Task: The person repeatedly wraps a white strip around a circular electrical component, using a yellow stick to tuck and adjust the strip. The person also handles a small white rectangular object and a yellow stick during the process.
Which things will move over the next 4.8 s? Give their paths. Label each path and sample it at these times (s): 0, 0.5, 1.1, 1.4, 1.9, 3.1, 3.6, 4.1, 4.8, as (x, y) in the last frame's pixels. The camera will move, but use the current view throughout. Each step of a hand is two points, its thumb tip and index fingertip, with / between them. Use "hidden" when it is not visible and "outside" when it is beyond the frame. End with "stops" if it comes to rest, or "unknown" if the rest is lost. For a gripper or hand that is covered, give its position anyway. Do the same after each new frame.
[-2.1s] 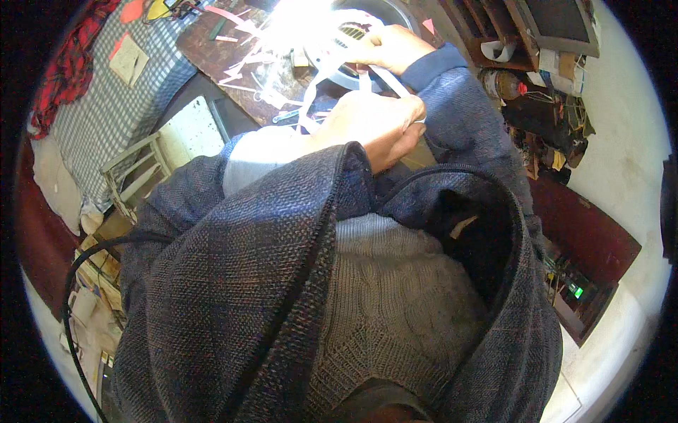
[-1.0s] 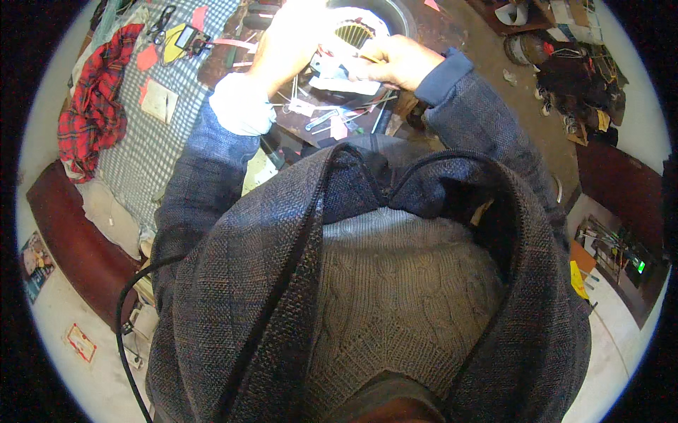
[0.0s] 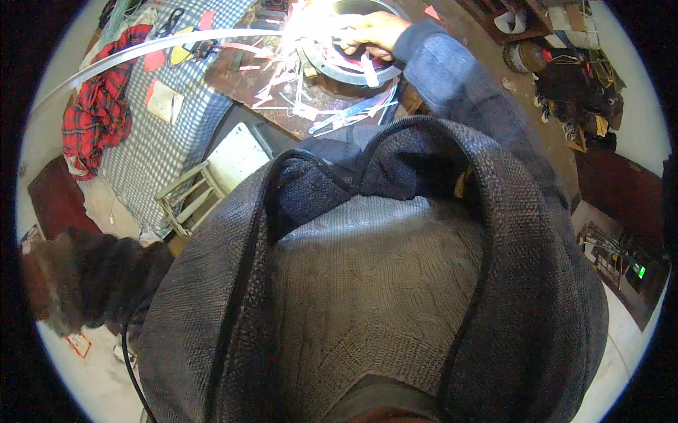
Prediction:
long white binding strip: (224, 54) (150, 62) (191, 44) (225, 34) (317, 23) (328, 56) (314, 51) (360, 41) (435, 109)
thin yellow stick: (344, 29) hidden hidden hidden hidden hidden hidden (370, 14) (408, 73)
right hand: (347, 37)/(342, 39) (323, 33)/(323, 30) (334, 31)/(333, 24) (336, 29)/(335, 23) (341, 26)/(341, 23) (318, 22)/(324, 21) (292, 11)/(302, 9) (378, 8)/(370, 13) (401, 92)/(396, 92)

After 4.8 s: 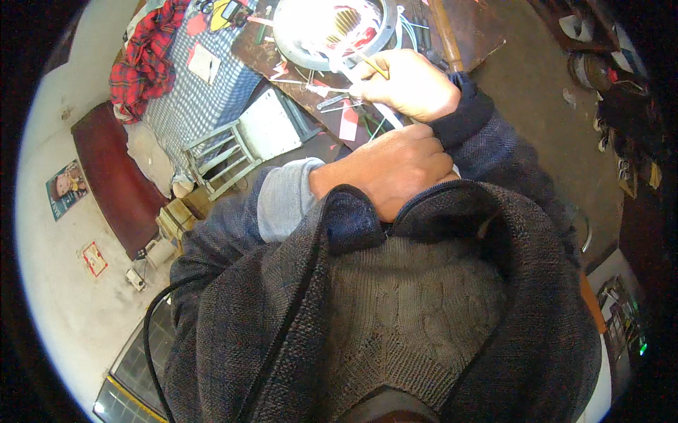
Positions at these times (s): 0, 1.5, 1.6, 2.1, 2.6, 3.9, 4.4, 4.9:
long white binding strip: (386, 110) (407, 114) (405, 113) (401, 111) (376, 80) (157, 134) (180, 106) (184, 104)
thin yellow stick: (371, 63) (443, 87) (447, 87) (442, 104) (393, 46) (463, 109) (472, 114) (439, 88)
left hand: (436, 203)/(439, 182) (374, 80)/(391, 78) (368, 79)/(385, 77) (324, 43)/(331, 36) (421, 136)/(416, 138) (96, 148)/(96, 135) (122, 107)/(125, 97) (149, 103)/(153, 94)
right hand: (355, 87)/(358, 86) (439, 132)/(414, 117) (441, 134)/(416, 118) (434, 144)/(423, 140) (398, 77)/(390, 95) (436, 152)/(435, 157) (443, 146)/(444, 147) (423, 129)/(427, 125)

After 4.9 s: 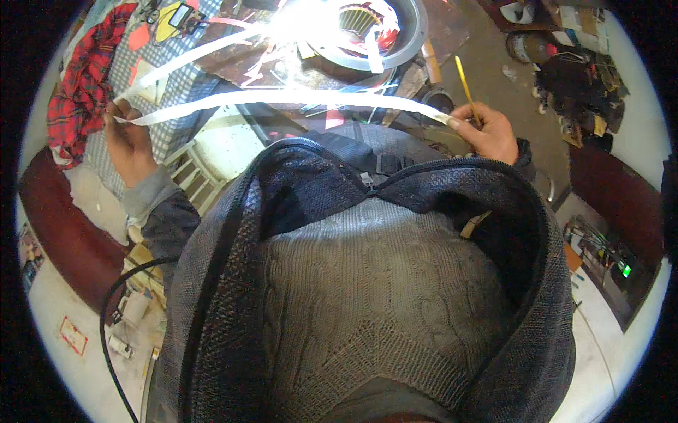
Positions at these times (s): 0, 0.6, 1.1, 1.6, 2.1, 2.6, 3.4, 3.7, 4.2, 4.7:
long white binding strip: (180, 109) (229, 110) (316, 80) (322, 81) (325, 73) (325, 79) (320, 82) (327, 82) (322, 80) (316, 76)
thin yellow stick: (466, 90) (363, 114) (366, 100) (343, 91) (331, 98) (330, 102) (334, 109) (365, 106) (385, 52) (378, 45)
left hand: (110, 122)/(114, 110) (176, 121)/(170, 121) (361, 116)/(358, 107) (347, 126)/(350, 121) (329, 110)/(335, 118) (318, 113)/(324, 118) (311, 103)/(313, 106) (313, 98)/(315, 105) (305, 95)/(306, 105) (297, 90)/(300, 97)
right hand: (455, 125)/(454, 121) (381, 121)/(372, 110) (371, 113)/(370, 91) (361, 115)/(362, 108) (348, 113)/(344, 103) (343, 112)/(340, 102) (346, 118)/(347, 113) (366, 113)/(363, 103) (384, 58)/(380, 49) (370, 45)/(372, 43)

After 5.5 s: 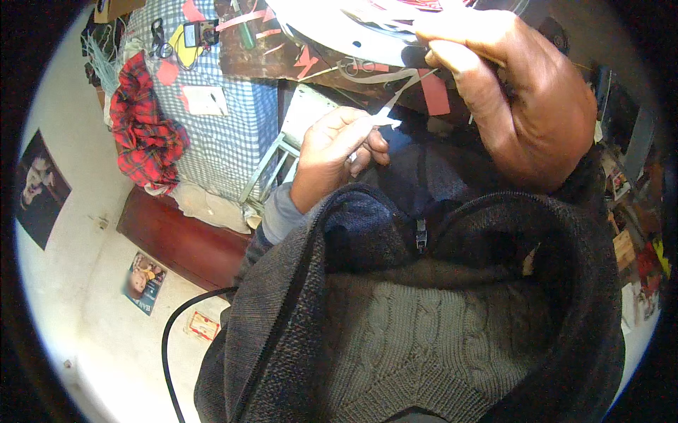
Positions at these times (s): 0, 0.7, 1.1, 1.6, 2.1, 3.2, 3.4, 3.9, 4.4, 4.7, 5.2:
long white binding strip: (381, 76) (384, 74) (281, 78) (292, 45) (289, 52) (293, 56) (307, 55) (284, 104) (259, 117) (263, 129) (339, 136)
thin yellow stick: (461, 44) (491, 73) (502, 147) (406, 139) (387, 168) (419, 207) (417, 221) (347, 262) (291, 241) (288, 276) (487, 263)
left hand: (362, 118)/(370, 123) (359, 114)/(367, 120) (219, 58)/(231, 55) (283, 38)/(287, 37) (284, 40)/(287, 40) (277, 41)/(289, 32) (266, 37)/(277, 28) (245, 78)/(253, 73) (227, 109)/(241, 103) (234, 134)/(256, 120) (328, 173)/(347, 157)
right hand: (451, 55)/(430, 24) (478, 76)/(457, 47) (523, 165)/(518, 140) (431, 145)/(423, 136) (421, 182)/(411, 167) (445, 219)/(443, 208) (447, 235)/(443, 224) (381, 285)/(375, 264) (321, 272)/(303, 246) (334, 309)/(297, 294) (528, 282)/(527, 274)

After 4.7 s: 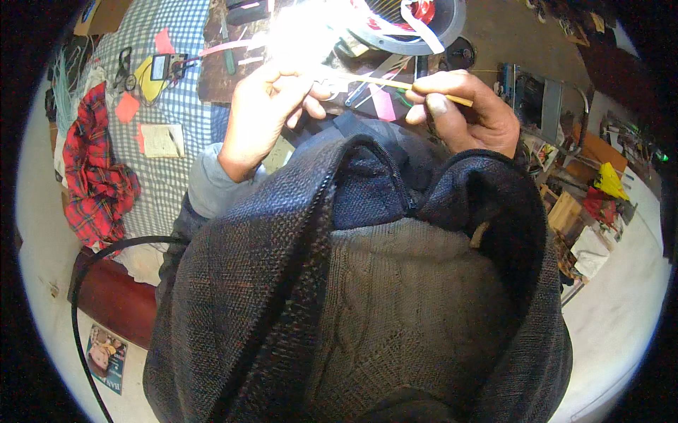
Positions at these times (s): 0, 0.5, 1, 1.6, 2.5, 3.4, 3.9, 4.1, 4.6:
long white binding strip: (323, 76) (374, 78) (397, 80) (373, 63) (427, 59) (415, 43) (420, 44) (416, 43) (431, 43)
thin yellow stick: (408, 87) (469, 100) (447, 108) (400, 67) hidden hidden hidden hidden hidden
left hand: (304, 75)/(312, 75) (372, 96)/(374, 95) (420, 109)/(417, 101) (371, 68)/(372, 72) (445, 98)/(440, 89) (422, 54)/(414, 49) (430, 60)/(419, 48) (428, 68)/(421, 56) (434, 68)/(426, 47)
right hand: (433, 97)/(422, 81) (490, 110)/(486, 100) (459, 107)/(443, 81) (422, 83)/(403, 63) (364, 29)/(358, 29) (365, 29)/(355, 26) (355, 30)/(334, 24) (356, 24)/(334, 17) (365, 18)/(352, 11)

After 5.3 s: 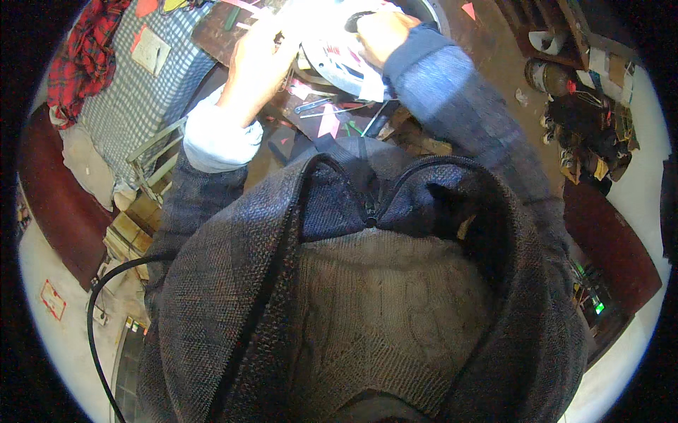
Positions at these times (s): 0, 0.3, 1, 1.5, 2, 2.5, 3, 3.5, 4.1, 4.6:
long white binding strip: (312, 44) (300, 44) (338, 70) (342, 78) (366, 83) (417, 106) (433, 127) (406, 99) (407, 86) hidden
thin yellow stick: hidden (381, 21) (371, 13) (363, 7) (383, 5) (380, 21) (375, 33) (429, 64) (439, 65) (446, 20)
left hand: (301, 36)/(293, 23) (294, 66)/(291, 59) (343, 109)/(347, 99) (339, 115)/(345, 105) (363, 128)/(359, 117) (425, 177)/(467, 154) (415, 174)/(430, 151) (343, 3)/outside (354, 11)/outside unknown
right hand: (369, 36)/(368, 27) (373, 54)/(376, 43) (325, 4)/(311, 5) outside outside (393, 29)/(383, 34) (380, 73)/(387, 78) (413, 98)/(424, 110) (428, 106)/(429, 109) outside/(396, 8)

